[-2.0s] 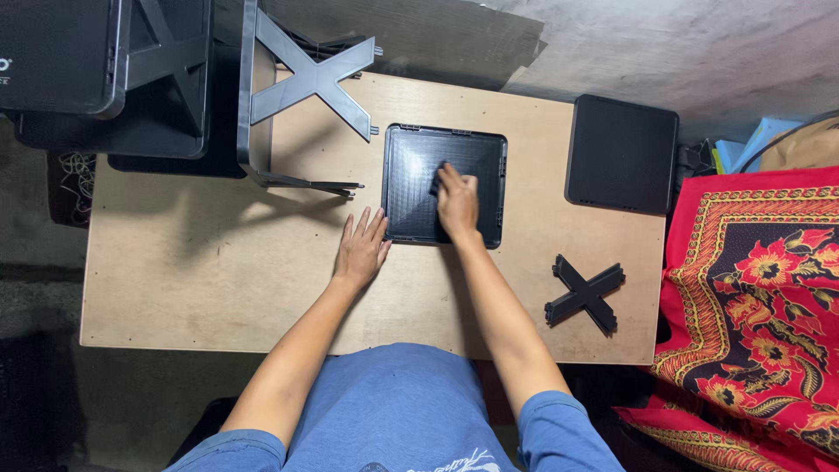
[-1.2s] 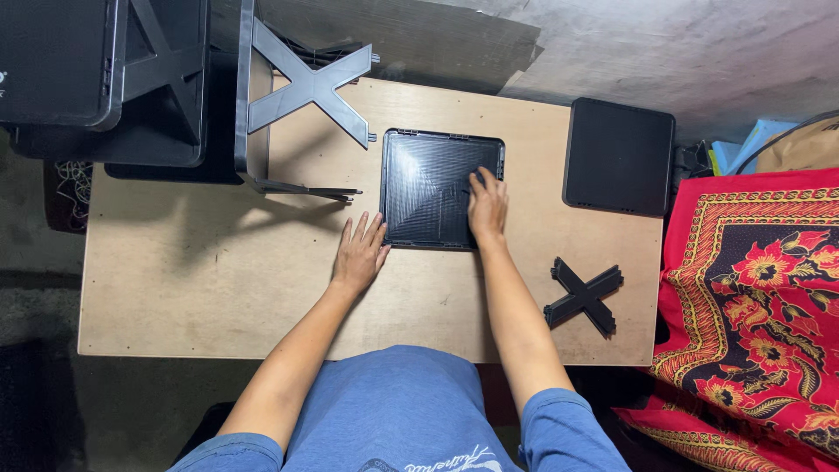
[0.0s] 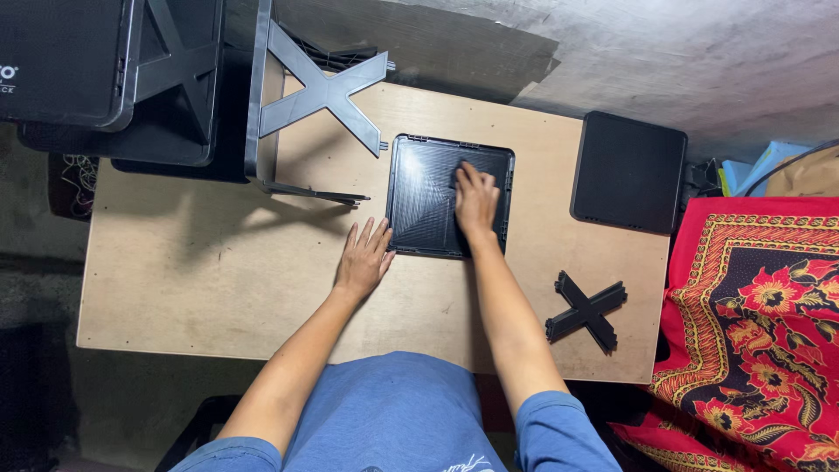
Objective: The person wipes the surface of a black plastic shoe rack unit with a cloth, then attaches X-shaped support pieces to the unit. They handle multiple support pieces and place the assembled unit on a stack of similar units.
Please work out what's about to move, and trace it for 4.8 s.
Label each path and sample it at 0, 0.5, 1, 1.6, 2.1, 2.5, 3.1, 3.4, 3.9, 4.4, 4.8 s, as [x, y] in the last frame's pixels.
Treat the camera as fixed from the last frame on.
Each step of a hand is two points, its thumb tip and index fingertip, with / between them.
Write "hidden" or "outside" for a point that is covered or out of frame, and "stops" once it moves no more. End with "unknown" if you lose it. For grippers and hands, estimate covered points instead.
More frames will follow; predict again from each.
small dark cloth: [463, 174] [487, 172] [400, 160] [500, 169] [421, 157] [417, 158] [501, 166] [497, 156] [492, 207] [484, 242] [488, 170]
left hand: [393, 255]/[389, 230] [393, 254]/[388, 229] [393, 253]/[389, 230] [395, 254]/[390, 229] [395, 254]/[389, 229] [397, 255]/[389, 229] [401, 253]/[389, 228] [413, 259]/[401, 229] [418, 257]/[411, 233] stops
right hand: [458, 185]/[459, 172] [483, 182]/[485, 168] [405, 177]/[397, 160] [495, 178]/[495, 166] [425, 170]/[421, 151] [419, 173]/[415, 154] [497, 175]/[498, 162] [498, 167]/[498, 152] [488, 218]/[486, 206] [485, 250]/[484, 240] [492, 176]/[491, 162]

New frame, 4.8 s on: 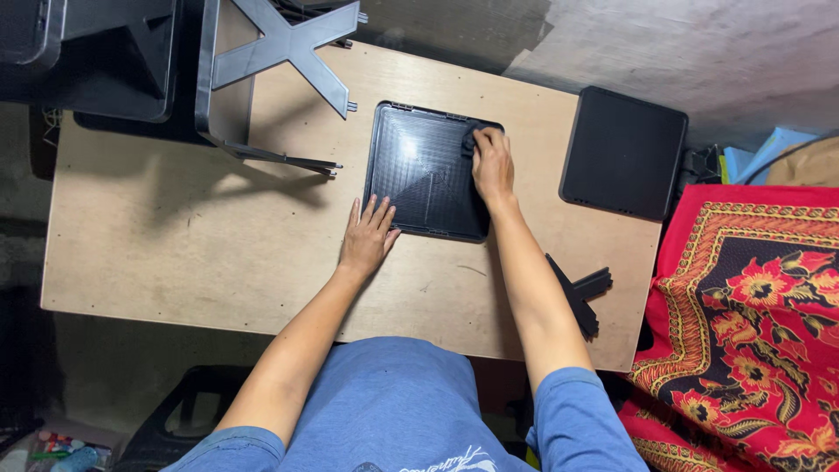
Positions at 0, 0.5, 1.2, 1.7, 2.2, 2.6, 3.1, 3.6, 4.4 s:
small dark cloth: [472, 140] [468, 159] [455, 207] [463, 129] [448, 188] [437, 222] [449, 125] [433, 185] [438, 126]
left hand: [399, 232]/[392, 207] [398, 233]/[391, 208] [400, 231]/[393, 206] [400, 231]/[395, 207] [401, 232]/[394, 207] [401, 233]/[394, 208] [401, 231]/[394, 207] [401, 233]/[395, 209] [395, 228]/[374, 189]
right hand: [476, 147]/[475, 132] [463, 159]/[466, 156] [459, 209]/[457, 191] [474, 134]/[467, 123] [452, 193]/[449, 182] [444, 225]/[438, 214] [456, 132]/[451, 121] [436, 192]/[435, 181] [448, 133]/[440, 120]

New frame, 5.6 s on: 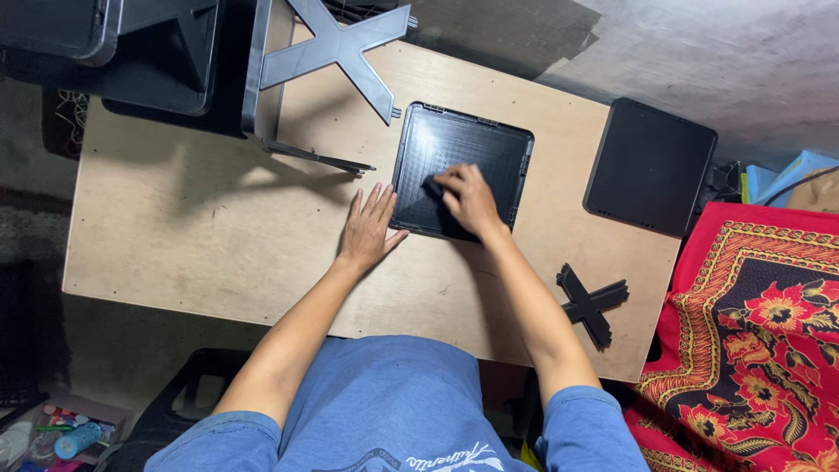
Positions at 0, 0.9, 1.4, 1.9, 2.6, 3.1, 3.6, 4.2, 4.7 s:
black square plastic shelf panel: [461, 173] [461, 173] [461, 173] [461, 173] [461, 173] [461, 173] [462, 174] [476, 175] [469, 147]
small dark cloth: [435, 186] [414, 208] [421, 173] [420, 109] [404, 215] [487, 209] [550, 207] [556, 217] [560, 225]
left hand: [408, 234]/[393, 193] [405, 230]/[390, 193] [404, 228]/[390, 195] [400, 224]/[390, 194] [402, 228]/[393, 197] [414, 231]/[410, 200] [452, 232]/[458, 216] [456, 227]/[462, 218] [455, 224]/[453, 203]
right hand: [446, 193]/[438, 178] [420, 216]/[414, 200] [431, 182]/[424, 165] [429, 122]/[421, 108] [410, 225]/[401, 212] [492, 203]/[493, 193] [543, 212]/[553, 202] [538, 195]/[568, 181] [529, 153]/[544, 130]

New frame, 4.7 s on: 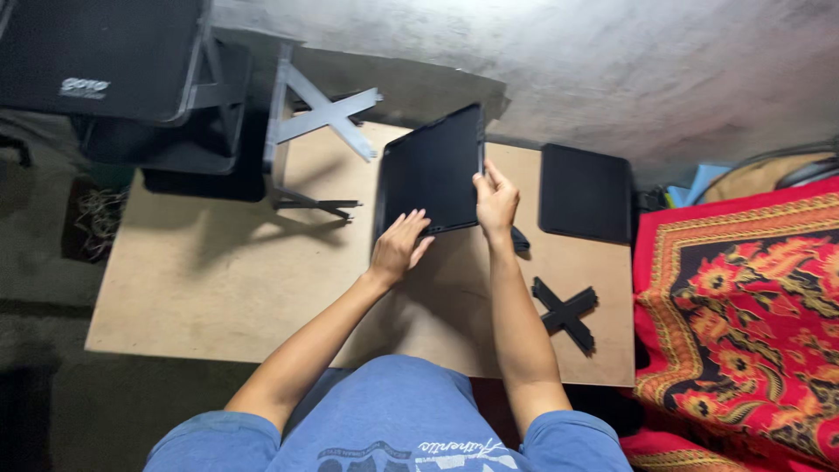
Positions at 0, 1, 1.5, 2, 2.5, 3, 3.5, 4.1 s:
black square plastic shelf panel: [430, 174] [400, 156] [387, 155] [386, 152] [386, 150] [393, 157] stops
black rack unit with X-shaped supports: [312, 139] [325, 152] [317, 156] [317, 153] [325, 148] [318, 151] [312, 148] [325, 152]
left hand: [429, 238]/[425, 219] [342, 144]/[353, 114] [348, 157]/[349, 118] [345, 149]/[369, 106] [363, 153]/[401, 145] [337, 166]/[326, 103] [335, 160]/[331, 108] [304, 203]/[278, 172]
right hand: [477, 177]/[484, 160] [405, 171]/[422, 141] [396, 177]/[403, 145] [369, 172]/[389, 155] [370, 171]/[388, 154] [372, 112]/[409, 102] [360, 107]/[388, 102] [372, 214]/[384, 207]

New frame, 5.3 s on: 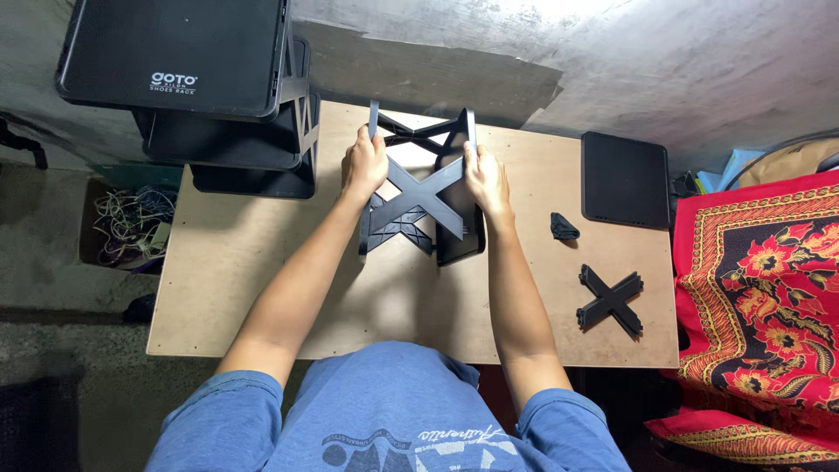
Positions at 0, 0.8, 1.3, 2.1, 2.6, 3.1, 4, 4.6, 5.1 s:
left hand: [379, 134]/[371, 128] [448, 181]/[442, 151] [449, 181]/[441, 154] [449, 181]/[442, 154] [451, 179]/[444, 152] [426, 219]/[470, 175] [427, 218]/[481, 186] [435, 222]/[480, 171] [429, 206]/[427, 156]
right hand: [470, 145]/[472, 155] [470, 183]/[473, 158] [469, 182]/[472, 158] [471, 184]/[473, 159] [468, 184]/[471, 161] [454, 230]/[477, 200] [453, 222]/[468, 203] [463, 213]/[475, 204] [445, 145]/[465, 152]

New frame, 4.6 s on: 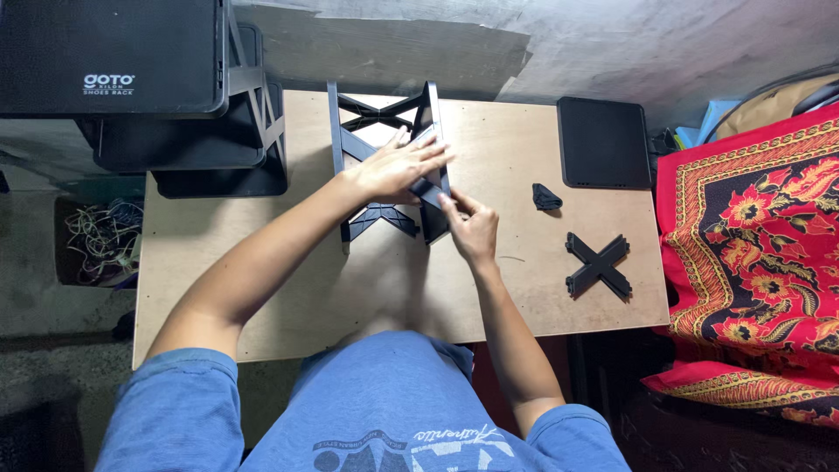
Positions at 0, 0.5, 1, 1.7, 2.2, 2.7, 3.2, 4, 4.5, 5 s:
black square plastic shelf panel: [434, 163] [436, 164] [434, 136] [456, 129] [474, 118] [461, 131] [455, 189] [442, 171] stops
black rack unit with X-shaped supports: [376, 164] [380, 163] [376, 150] [417, 192] [409, 134] [403, 135] [401, 182] [389, 162] stops
left hand: [414, 209]/[455, 153] [407, 193]/[399, 141] [395, 159]/[385, 112] [373, 118]/[366, 96] [381, 154]/[364, 113] [403, 159]/[374, 105] [382, 88]/[391, 98] [369, 82]/[329, 76] [434, 128]/[422, 104] [433, 129]/[422, 109]
right hand: [442, 197]/[453, 186] [417, 128]/[439, 133] [462, 139]/[458, 121] [486, 144]/[488, 128] [500, 128]/[504, 126] [483, 129]/[475, 137] [486, 131]/[472, 123] [453, 117]/[446, 121] [443, 132]/[442, 114] [448, 130]/[447, 110]

